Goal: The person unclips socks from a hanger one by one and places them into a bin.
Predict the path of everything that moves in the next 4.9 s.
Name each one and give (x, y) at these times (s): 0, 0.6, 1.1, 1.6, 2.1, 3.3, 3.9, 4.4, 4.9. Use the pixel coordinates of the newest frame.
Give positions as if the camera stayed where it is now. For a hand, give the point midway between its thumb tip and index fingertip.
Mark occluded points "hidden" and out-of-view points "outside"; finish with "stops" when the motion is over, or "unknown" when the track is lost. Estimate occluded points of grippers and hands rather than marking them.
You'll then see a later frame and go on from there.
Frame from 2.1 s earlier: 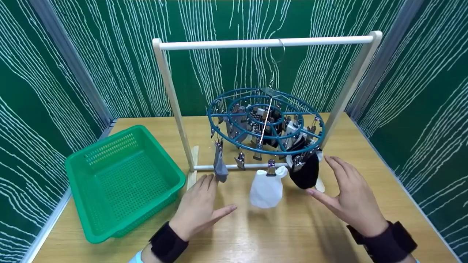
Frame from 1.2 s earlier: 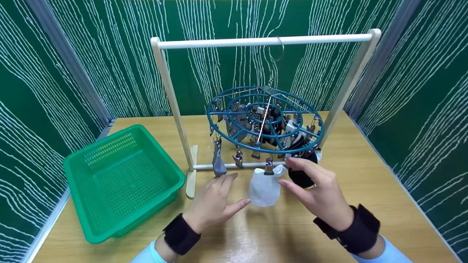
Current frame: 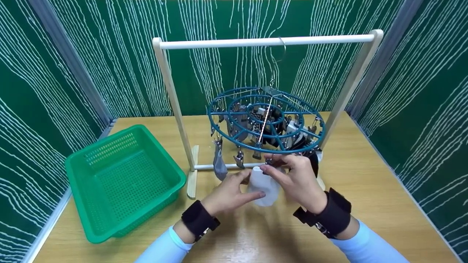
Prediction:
white sock: (264, 187) (259, 192) (258, 193) (256, 194) (242, 196) (198, 185) (165, 157) (143, 150) (134, 158)
left hand: (272, 181) (271, 183) (269, 184) (268, 184) (253, 189) (208, 177) (174, 146) (154, 138) (149, 148)

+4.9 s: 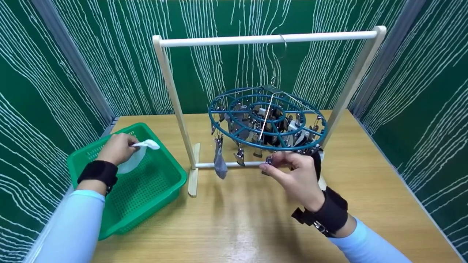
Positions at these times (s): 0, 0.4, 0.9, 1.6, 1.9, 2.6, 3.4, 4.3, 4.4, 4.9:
white sock: (135, 156) (144, 155) (157, 166) (149, 174) (140, 177) stops
left hand: (150, 146) (146, 153) (162, 165) (164, 172) (162, 152) (174, 117) (249, 138) (257, 137) (256, 137) (253, 136)
right hand: (274, 163) (274, 164) (273, 163) (274, 163) (276, 162) (276, 161) (275, 160) (274, 161) (275, 162) (298, 156)

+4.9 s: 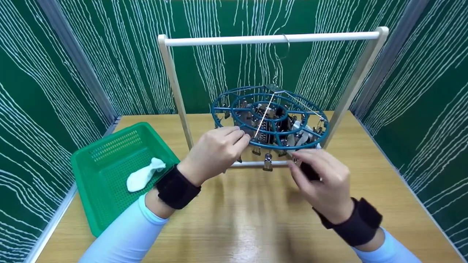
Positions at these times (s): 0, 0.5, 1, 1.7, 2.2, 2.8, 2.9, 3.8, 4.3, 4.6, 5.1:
left hand: (255, 135) (250, 134) (243, 131) (235, 124) (241, 125) (267, 141) (266, 141) (259, 137) stops
right hand: (299, 155) (321, 139) (317, 141) (305, 148) (294, 149) (281, 150) (279, 150) (286, 164) (283, 163) (278, 160) (277, 161)

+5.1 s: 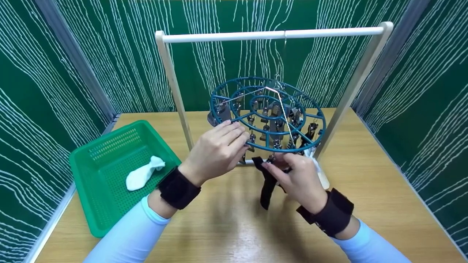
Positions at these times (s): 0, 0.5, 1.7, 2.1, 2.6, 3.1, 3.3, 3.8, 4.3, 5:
black sock: (268, 185) (268, 185) (268, 185) (268, 185) (259, 189) (257, 189) (258, 187) (252, 186) (239, 183) (210, 168)
left hand: (258, 138) (258, 146) (264, 171) (267, 171) (269, 176) (268, 179) (267, 178) (261, 178) (251, 176) (220, 162)

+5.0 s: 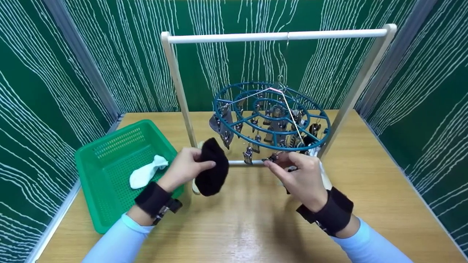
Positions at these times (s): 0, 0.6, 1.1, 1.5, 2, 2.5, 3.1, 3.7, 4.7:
black sock: (212, 167) (177, 155) (161, 146) (154, 155) (152, 165) (153, 173) stops
left hand: (223, 162) (186, 147) (167, 141) (159, 144) (164, 154) (165, 162) (164, 166) (159, 134) (204, 111)

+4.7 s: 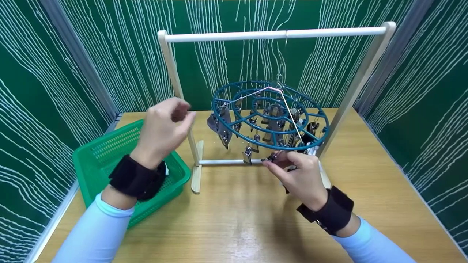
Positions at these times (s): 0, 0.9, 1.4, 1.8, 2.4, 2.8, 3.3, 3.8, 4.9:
left hand: (202, 111) (265, 139) (272, 143) (268, 138) (265, 137) (261, 136) (256, 134) (248, 130) (260, 136)
right hand: (279, 162) (279, 161) (277, 161) (275, 161) (279, 160) (306, 145) (326, 132) (321, 137) (310, 144)

